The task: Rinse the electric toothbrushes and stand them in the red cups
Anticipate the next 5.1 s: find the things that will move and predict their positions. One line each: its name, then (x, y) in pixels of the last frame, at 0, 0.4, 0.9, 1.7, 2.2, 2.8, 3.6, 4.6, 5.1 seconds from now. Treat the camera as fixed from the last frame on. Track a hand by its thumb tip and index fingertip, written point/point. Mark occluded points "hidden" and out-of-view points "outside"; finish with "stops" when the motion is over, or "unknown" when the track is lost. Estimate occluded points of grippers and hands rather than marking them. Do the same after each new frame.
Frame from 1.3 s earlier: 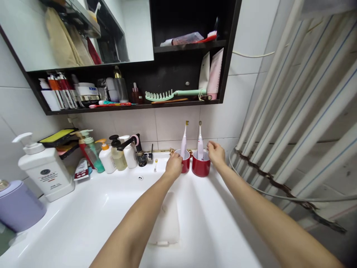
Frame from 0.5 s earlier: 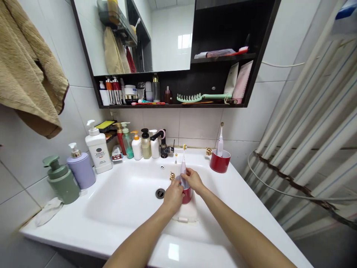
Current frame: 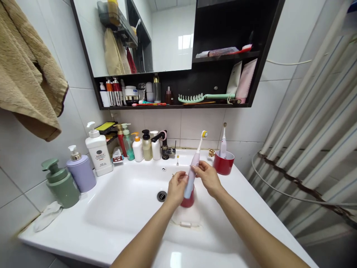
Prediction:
pink and blue electric toothbrush: (192, 176) (198, 201) (197, 199) (198, 203) (199, 206) (197, 205) (183, 191) (194, 205) (196, 206)
white toothbrush head: (201, 140) (206, 160) (208, 161) (209, 162) (209, 163) (208, 163) (183, 158) stops
white toothbrush head: (177, 160) (177, 160) (177, 160) (177, 160) (177, 160) (177, 160) (177, 160) (209, 165) (213, 164)
left hand: (187, 177)/(188, 175) (196, 187)/(201, 194) (199, 188)/(201, 196) (198, 187)/(205, 198) (200, 190)/(204, 201) (199, 190)/(202, 201) (181, 176)/(186, 182) (195, 186)/(202, 198) (197, 188)/(205, 200)
right hand: (191, 167)/(192, 164) (204, 166)/(198, 167) (205, 167)/(202, 170) (205, 168)/(205, 171) (206, 168)/(205, 170) (205, 168)/(203, 171) (186, 160)/(186, 160) (204, 166)/(205, 170) (207, 166)/(210, 171)

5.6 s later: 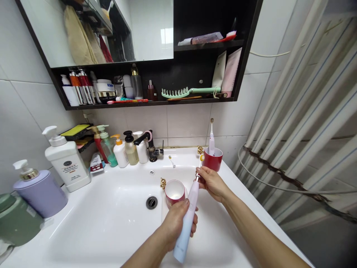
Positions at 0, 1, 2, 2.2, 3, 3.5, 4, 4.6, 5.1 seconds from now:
pink and blue electric toothbrush: (186, 220) (187, 218) (170, 192) (166, 191) (163, 199) (164, 197) (165, 199) (168, 209) (168, 209)
white toothbrush head: (200, 163) (195, 163) (158, 151) (147, 156) (138, 168) (140, 169) (141, 169) (146, 166) (146, 168)
left hand: (187, 197)/(196, 210) (185, 197)/(195, 207) (168, 182)/(173, 184) (154, 175)/(158, 175) (147, 172)/(149, 174) (147, 172)/(150, 175) (149, 173)/(151, 175) (152, 174)/(155, 176) (154, 175)/(157, 177)
right hand: (195, 168)/(199, 175) (191, 169)/(191, 177) (170, 194)/(167, 183) (167, 203)/(163, 195) (167, 209)/(164, 209) (168, 207)/(167, 210) (170, 209)/(167, 210) (167, 207)/(166, 214) (167, 208)/(164, 211)

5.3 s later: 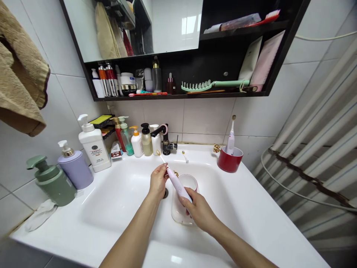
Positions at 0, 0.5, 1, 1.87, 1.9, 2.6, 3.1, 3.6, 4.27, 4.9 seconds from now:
red cup with gold ornament: (188, 185) (188, 185) (188, 185) (188, 185) (188, 185) (193, 197) (207, 163) (209, 152) (205, 154) (205, 154)
pink and blue electric toothbrush: (181, 193) (184, 199) (187, 205) (192, 177) (192, 174) (188, 176) (202, 146) (205, 137) (210, 139) (210, 139)
white toothbrush head: (162, 158) (164, 159) (168, 158) (195, 137) (198, 135) (186, 149) (200, 125) (207, 119) (217, 121) (217, 121)
left hand: (168, 165)/(168, 166) (171, 166)/(171, 169) (174, 168)/(174, 171) (179, 172)/(180, 170) (181, 175)/(182, 172) (187, 198)/(191, 196) (205, 163)/(208, 162) (208, 152)/(210, 150) (223, 147)/(201, 128) (192, 151)/(202, 172)
right hand: (182, 198)/(179, 196) (181, 196)/(180, 201) (183, 192)/(182, 203) (191, 170)/(189, 173) (192, 168)/(190, 170) (187, 172)/(186, 175) (209, 152)/(210, 149) (213, 151)/(213, 147) (227, 147)/(233, 128) (226, 150)/(228, 153)

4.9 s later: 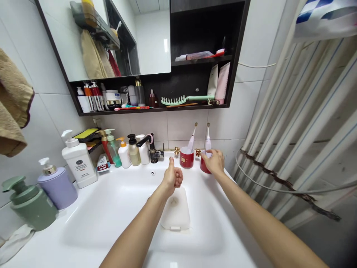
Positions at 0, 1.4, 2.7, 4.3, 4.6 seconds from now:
red cup with gold ornament: (206, 164) (178, 196) (179, 192) stops
pink and blue electric toothbrush with picture: (208, 145) (158, 178) (169, 199) (173, 196) (173, 192)
white toothbrush head: (208, 129) (136, 154) (152, 166) hidden (169, 161)
left hand: (171, 157)/(180, 175) (150, 164)/(148, 163) (156, 173)/(156, 172) unknown
right hand: (202, 154)/(204, 156) (177, 198)/(174, 191) (168, 202)/(166, 205) (173, 199)/(169, 198) (174, 196)/(171, 192)

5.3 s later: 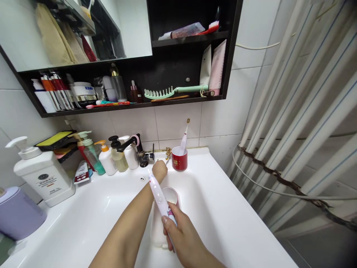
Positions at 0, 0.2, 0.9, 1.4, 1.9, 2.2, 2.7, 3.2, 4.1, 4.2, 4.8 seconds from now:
red cup with gold ornament: (171, 198) (171, 198) (171, 198) (171, 198) (171, 198) (171, 198) (171, 198) (171, 198) (171, 211) (171, 211) (206, 180)
pink and blue electric toothbrush with picture: (163, 207) (161, 211) (157, 224) (159, 225) (159, 222) (160, 222) (159, 221) (160, 226) (164, 182) (164, 190) (205, 159)
white toothbrush head: (155, 164) (152, 164) (138, 182) (137, 176) (139, 174) (140, 174) (141, 174) (142, 173) (165, 148) (159, 160) (206, 129)
left hand: (165, 167)/(162, 166) (155, 171)/(152, 172) (138, 176)/(137, 180) (142, 177)/(140, 182) (145, 178)/(143, 182) (147, 180)/(145, 183) (147, 178)/(147, 183) (148, 179)/(148, 183) (160, 217)/(165, 211) (161, 218)/(167, 216) (203, 184)/(205, 186)
right hand: (163, 216)/(158, 209) (161, 221)/(157, 212) (153, 228)/(152, 233) (154, 228)/(151, 226) (154, 227)/(152, 221) (155, 227)/(152, 224) (154, 227)/(152, 225) (155, 225)/(152, 232) (159, 179)/(160, 178) (160, 184)/(161, 189) (201, 156)/(202, 163)

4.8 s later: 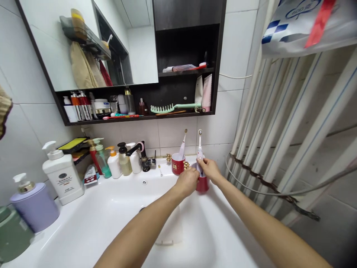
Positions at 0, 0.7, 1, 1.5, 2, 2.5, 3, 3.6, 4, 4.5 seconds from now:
red cup with gold ornament: (178, 165) (178, 165) (181, 166) (173, 203) (170, 208) (169, 197) stops
red cup with gold ornament: (201, 182) (199, 168) stops
pink and blue electric toothbrush: (182, 150) (182, 150) (180, 154) (174, 182) (171, 178) (170, 223) (165, 213) (160, 221) (163, 212) (164, 207)
pink and blue electric toothbrush with picture: (200, 163) (199, 152) (201, 146) (198, 153) stops
white toothbrush head: (185, 135) (185, 135) (183, 136) (175, 158) (183, 149) (153, 177) (143, 177) (136, 178) (153, 174) (159, 167)
left hand: (198, 182)/(199, 182) (188, 163)/(192, 159) (178, 166)/(179, 166) (169, 202)/(172, 201) (164, 206)/(167, 199) (158, 185)/(160, 186) (148, 183)/(151, 184) (141, 182)/(143, 183) (154, 175)/(153, 179) (162, 168)/(158, 168)
right hand: (197, 159)/(197, 166) (197, 151)/(197, 154) (193, 149)/(194, 146) (169, 178)/(170, 180) (168, 172)/(169, 171) (159, 209)/(158, 210) (157, 211)/(159, 216) (155, 219)/(155, 222) (157, 210)/(157, 214) (161, 204)/(159, 207)

